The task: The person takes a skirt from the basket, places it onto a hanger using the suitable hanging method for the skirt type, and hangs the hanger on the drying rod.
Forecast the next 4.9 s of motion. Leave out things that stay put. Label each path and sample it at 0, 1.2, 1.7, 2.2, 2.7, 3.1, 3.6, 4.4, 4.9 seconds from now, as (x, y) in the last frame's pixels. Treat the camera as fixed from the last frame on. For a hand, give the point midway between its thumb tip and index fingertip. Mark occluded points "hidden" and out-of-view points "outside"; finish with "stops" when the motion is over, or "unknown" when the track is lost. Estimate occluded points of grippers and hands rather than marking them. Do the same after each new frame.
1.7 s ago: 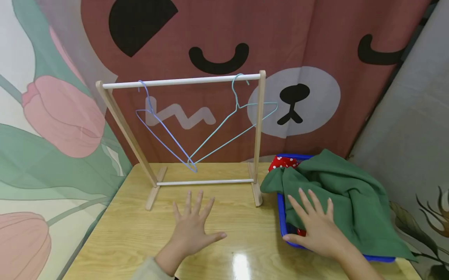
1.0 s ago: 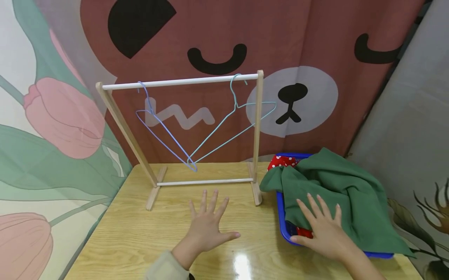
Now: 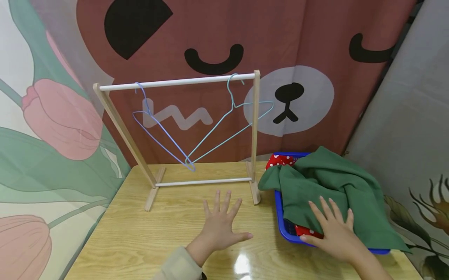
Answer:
left hand: (248, 217) (264, 217) unknown

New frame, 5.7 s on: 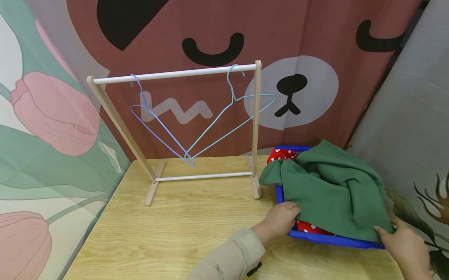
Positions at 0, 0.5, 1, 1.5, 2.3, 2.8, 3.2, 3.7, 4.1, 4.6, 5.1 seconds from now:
green skirt: (335, 190) (335, 190) (334, 190) (333, 190) (330, 188) (326, 186) (323, 185) (320, 185) (316, 185) (311, 187) (305, 187)
left hand: (298, 216) (297, 217) (299, 213) (293, 210) (279, 203) (272, 199) (266, 197) (257, 195) (251, 194) (243, 192) (235, 190)
right hand: (389, 229) (394, 234) (397, 230) (390, 227) (373, 217) (364, 213) (358, 211) (348, 209) (340, 209) (328, 210) (319, 209)

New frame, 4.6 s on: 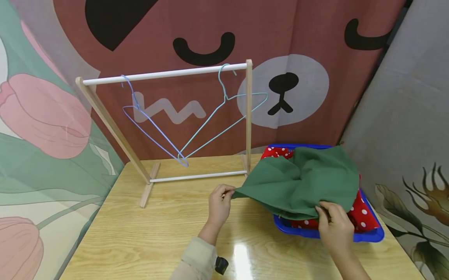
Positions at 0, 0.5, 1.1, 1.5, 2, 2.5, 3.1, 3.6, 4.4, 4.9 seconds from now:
green skirt: (303, 184) (298, 184) (291, 184) (285, 185) (282, 187) (279, 189) (279, 192) (279, 197) stops
left hand: (236, 191) (229, 189) (220, 187) (213, 185) (209, 186) (208, 188) (208, 189) (207, 189) (207, 191) (208, 193)
right hand: (321, 206) (312, 205) (301, 206) (292, 205) (285, 209) (282, 219) (277, 222) (297, 213) (330, 203) (334, 199)

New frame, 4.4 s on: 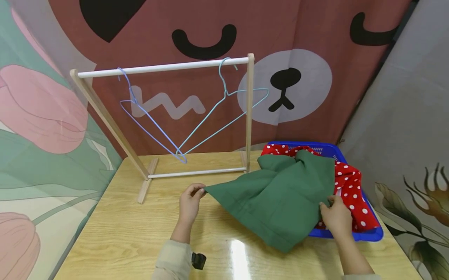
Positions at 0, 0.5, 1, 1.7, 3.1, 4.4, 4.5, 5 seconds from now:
green skirt: (279, 197) (279, 197) (278, 197) (270, 196) (257, 205) (253, 208) (251, 209) (243, 207)
left hand: (206, 189) (207, 190) (204, 190) (187, 180) (182, 197) (197, 207) (195, 205) (187, 195)
right hand: (330, 202) (334, 198) (327, 194) (308, 200) (307, 200) (308, 189) (308, 187) (306, 183)

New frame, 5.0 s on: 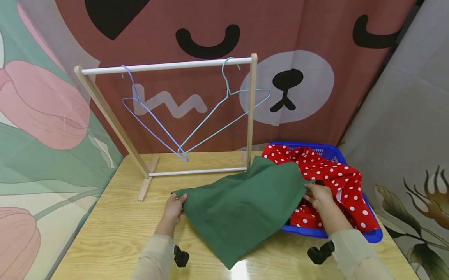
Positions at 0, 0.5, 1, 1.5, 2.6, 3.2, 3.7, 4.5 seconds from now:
green skirt: (243, 207) (229, 208) (222, 210) (218, 216) (221, 221) (222, 222) stops
left hand: (188, 194) (179, 188) (174, 185) (172, 185) (171, 202) (171, 199) (171, 192) (170, 193)
right hand: (306, 183) (296, 189) (280, 202) (268, 220) (286, 235) (291, 252) (283, 232) (285, 239)

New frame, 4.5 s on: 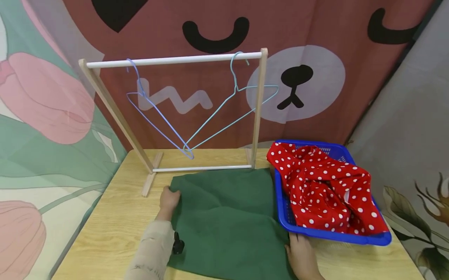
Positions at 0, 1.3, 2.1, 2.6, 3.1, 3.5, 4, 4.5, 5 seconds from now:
green skirt: (226, 224) (225, 223) (226, 222) (225, 222) (225, 217) stops
lavender wire hanger: (156, 117) (156, 117) (157, 116) (156, 116) (155, 108) (151, 116) (149, 125) (152, 150) (161, 173)
left hand: (174, 190) (170, 147) (176, 133) (173, 132) (171, 130) (166, 139) (163, 154) (162, 176) (164, 197)
right hand: (290, 239) (222, 257) (205, 260) (205, 259) (206, 244) (208, 241) stops

